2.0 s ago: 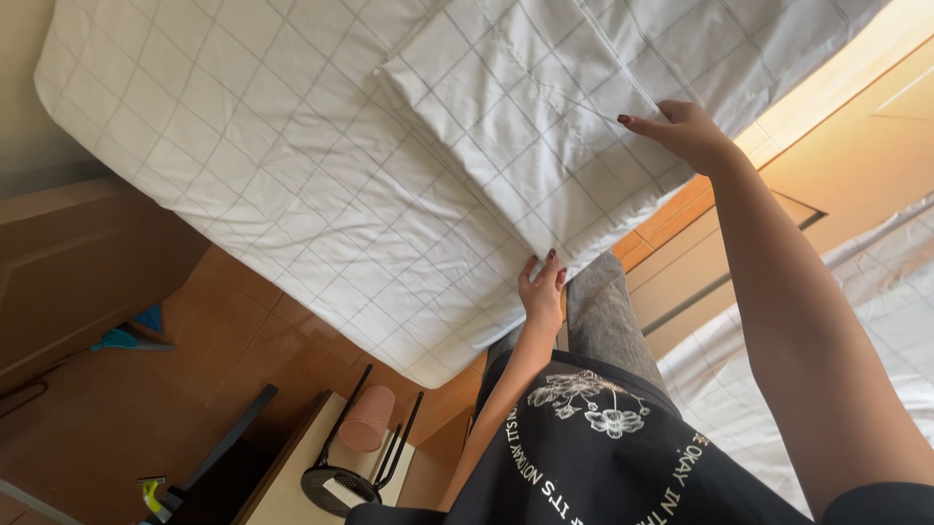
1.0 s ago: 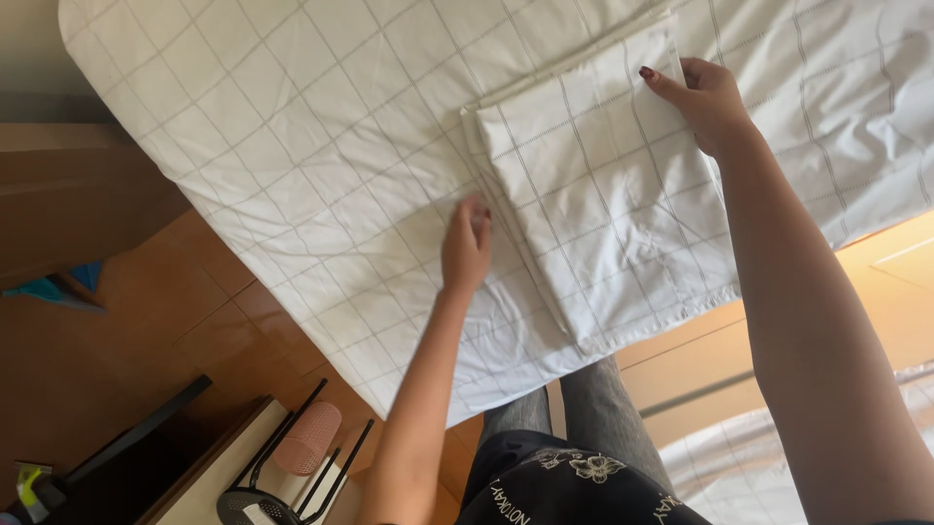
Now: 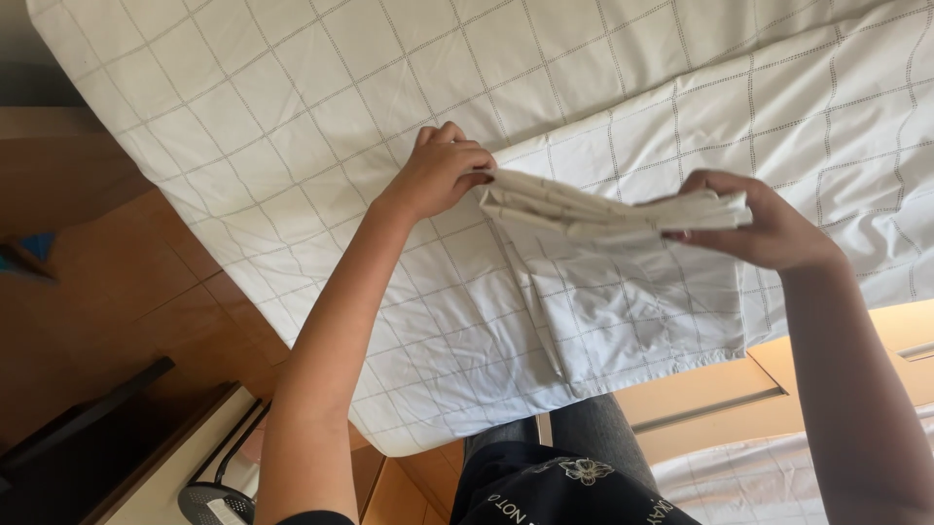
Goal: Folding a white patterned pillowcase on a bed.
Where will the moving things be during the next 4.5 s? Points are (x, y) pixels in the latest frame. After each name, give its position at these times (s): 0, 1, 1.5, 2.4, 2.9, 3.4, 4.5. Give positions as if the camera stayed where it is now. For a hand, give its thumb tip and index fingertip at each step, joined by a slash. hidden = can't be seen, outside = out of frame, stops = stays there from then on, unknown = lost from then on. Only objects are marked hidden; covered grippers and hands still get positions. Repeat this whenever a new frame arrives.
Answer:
white grid-patterned pillowcase: (657, 241) (652, 233) (634, 252) (632, 248) (626, 258) (619, 241) (636, 208)
left hand: (488, 184)/(494, 172) (552, 275)/(552, 267) (532, 312)/(529, 299) (569, 384)/(567, 381) (511, 208)/(471, 180) (432, 207)/(433, 203) (633, 63)/(631, 22)
right hand: (680, 243)/(668, 219) (701, 282)/(699, 267) (677, 309)/(678, 293) (686, 357)/(677, 340) (684, 380)/(676, 374) (784, 375)/(764, 364) (677, 321)/(677, 312)

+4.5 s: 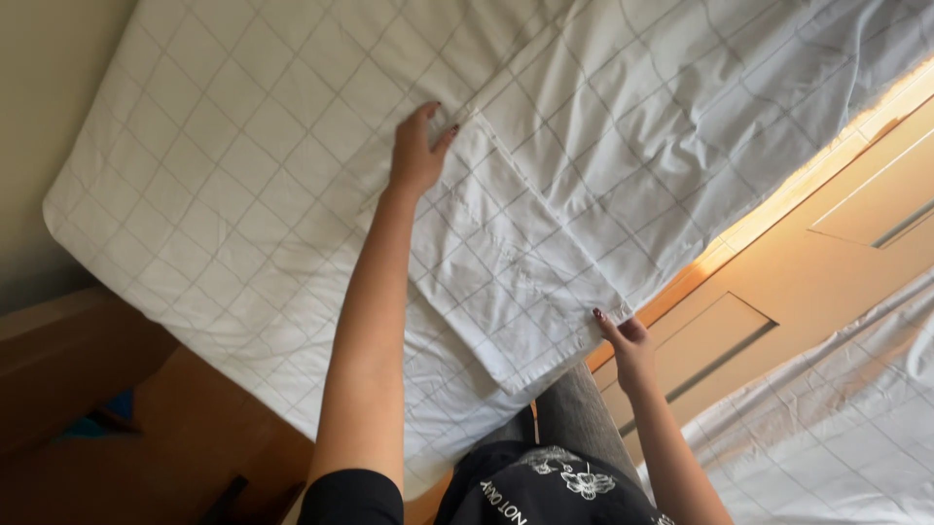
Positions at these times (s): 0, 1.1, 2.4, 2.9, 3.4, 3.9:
white grid-patterned pillowcase: (525, 233) (525, 222) (709, 259) (642, 320) (623, 356) (621, 386)
left hand: (450, 130)/(433, 104) (454, 126)/(452, 121) (409, 197)/(429, 165) (417, 361)/(431, 342) (371, 367)/(375, 343) (345, 402)/(334, 387)
right hand: (602, 318)/(602, 309) (602, 298)/(604, 287) outside (771, 524)/(807, 443) outside outside

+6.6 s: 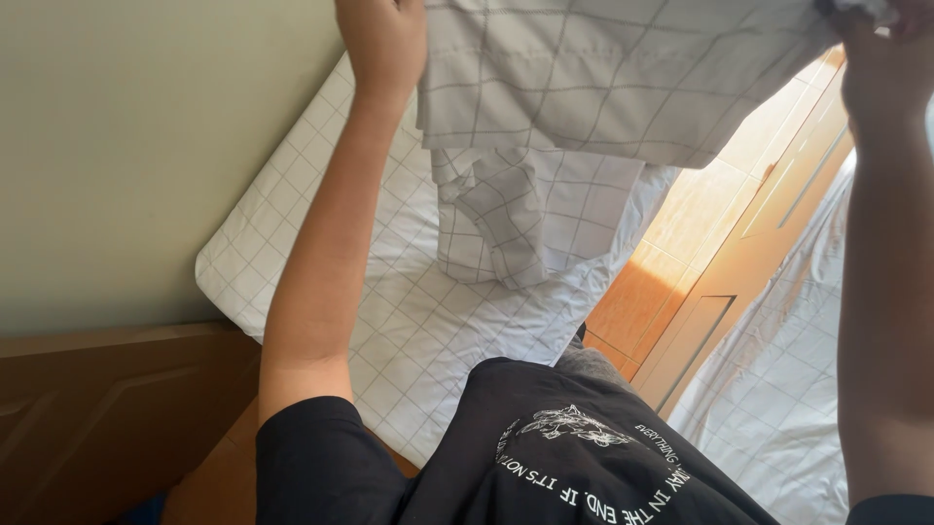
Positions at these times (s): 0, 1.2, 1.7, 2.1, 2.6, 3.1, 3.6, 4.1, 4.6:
white grid-patterned pillowcase: (562, 109) (589, 139) (559, 144) (557, 111) (493, 183) (477, 215) (470, 207) (466, 210) (462, 226)
right hand: (840, 22)/(842, 5) (537, 196)/(546, 167) (574, 203)/(582, 165) (589, 215)/(592, 172) (581, 266)/(567, 253) (555, 267)/(499, 255) (524, 280)/(459, 287) (573, 249)/(503, 229) (535, 225)/(520, 223)

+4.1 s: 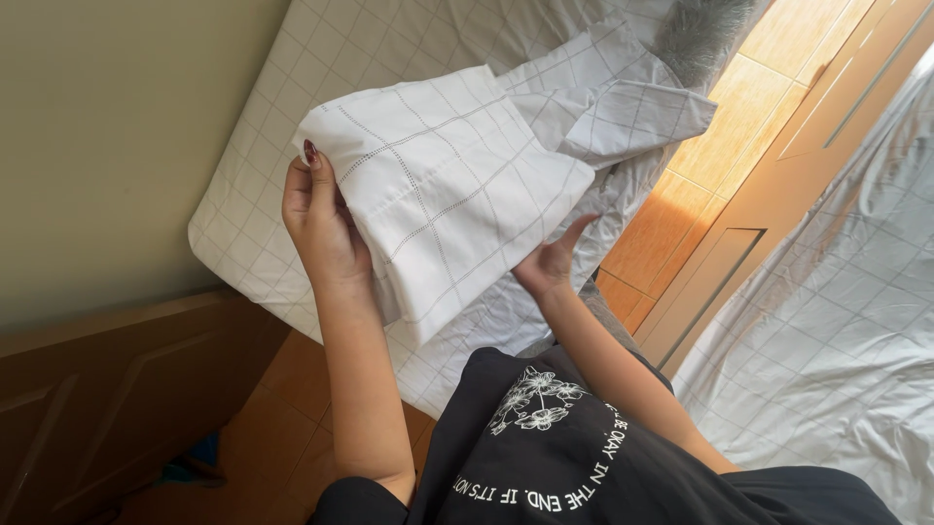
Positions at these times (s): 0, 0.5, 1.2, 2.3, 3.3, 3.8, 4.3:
white grid-patterned pillowcase: (482, 175) (477, 190) (575, 208) (555, 231) (559, 207) outside (163, 170)
left hand: (313, 155)/(329, 160) (308, 199)/(319, 186) (501, 318)/(571, 323) (497, 310)/(510, 309) (452, 293)/(447, 289) (1, 74)/outside outside
right hand: (600, 219)/(523, 191) (558, 188)/(542, 185) (557, 271)/(550, 264) (587, 267)/(581, 264) (607, 219)/(602, 209) outside outside

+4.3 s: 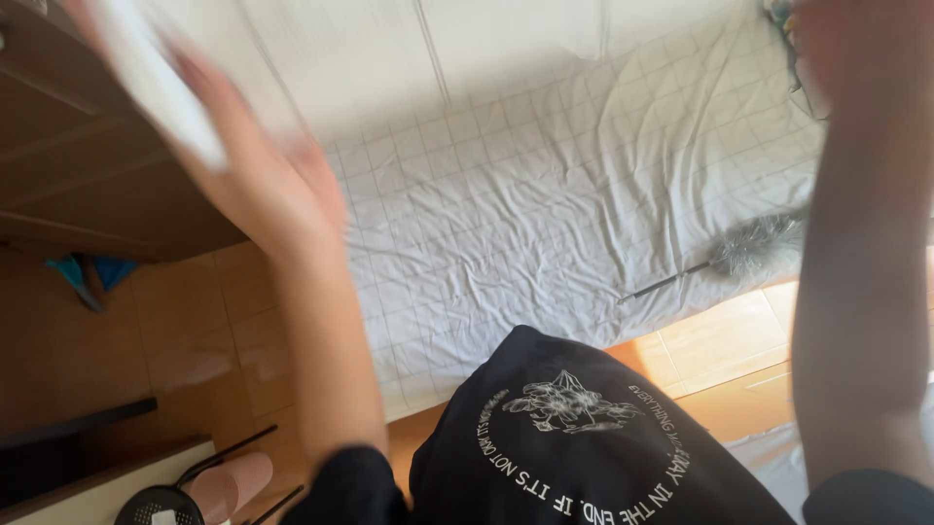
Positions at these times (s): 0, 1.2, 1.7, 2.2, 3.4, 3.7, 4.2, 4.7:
white grid-patterned pillowcase: (452, 51) (478, 65) (504, 35) (500, 252) (510, 274) (508, 269) (505, 194) (520, 127)
left hand: (209, 89)/(149, 66) (324, 94)/(327, 84) (251, 155)/(239, 123) (434, 392)/(437, 389) (443, 371)/(445, 377) (446, 379)/(445, 384) (389, 176)/(391, 183) unknown
right hand: (772, 35)/outside outside outside (589, 384)/(585, 382) (574, 367)/(579, 373) (569, 387)/(573, 389) (619, 178)/(642, 192) (727, 146)/(726, 135)

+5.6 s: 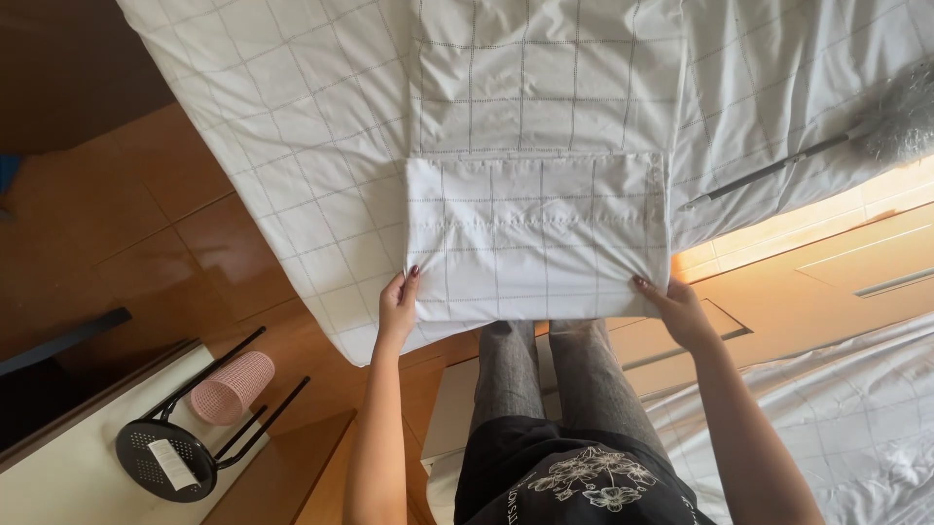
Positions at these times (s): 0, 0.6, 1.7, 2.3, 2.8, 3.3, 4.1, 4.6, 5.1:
white grid-patterned pillowcase: (543, 153) (531, 163) (533, 158) (532, 159) (536, 168) (538, 176) (535, 185) (538, 200) (546, 137)
left hand: (416, 274)/(423, 289) (410, 300)/(417, 304) (410, 229)/(393, 213) (416, 205)/(407, 202) (412, 193)/(395, 182) (414, 207)/(415, 207) (387, 356)/(388, 346) (368, 360)/(358, 345) (350, 266)/(346, 250)
right hand: (641, 283)/(634, 282) (632, 307)/(624, 302) (594, 218)/(607, 170) (606, 195)/(622, 184) (632, 202)/(673, 177) (640, 231)/(651, 230) (671, 374)/(681, 353) (720, 372)/(742, 336) (747, 292)/(758, 272)

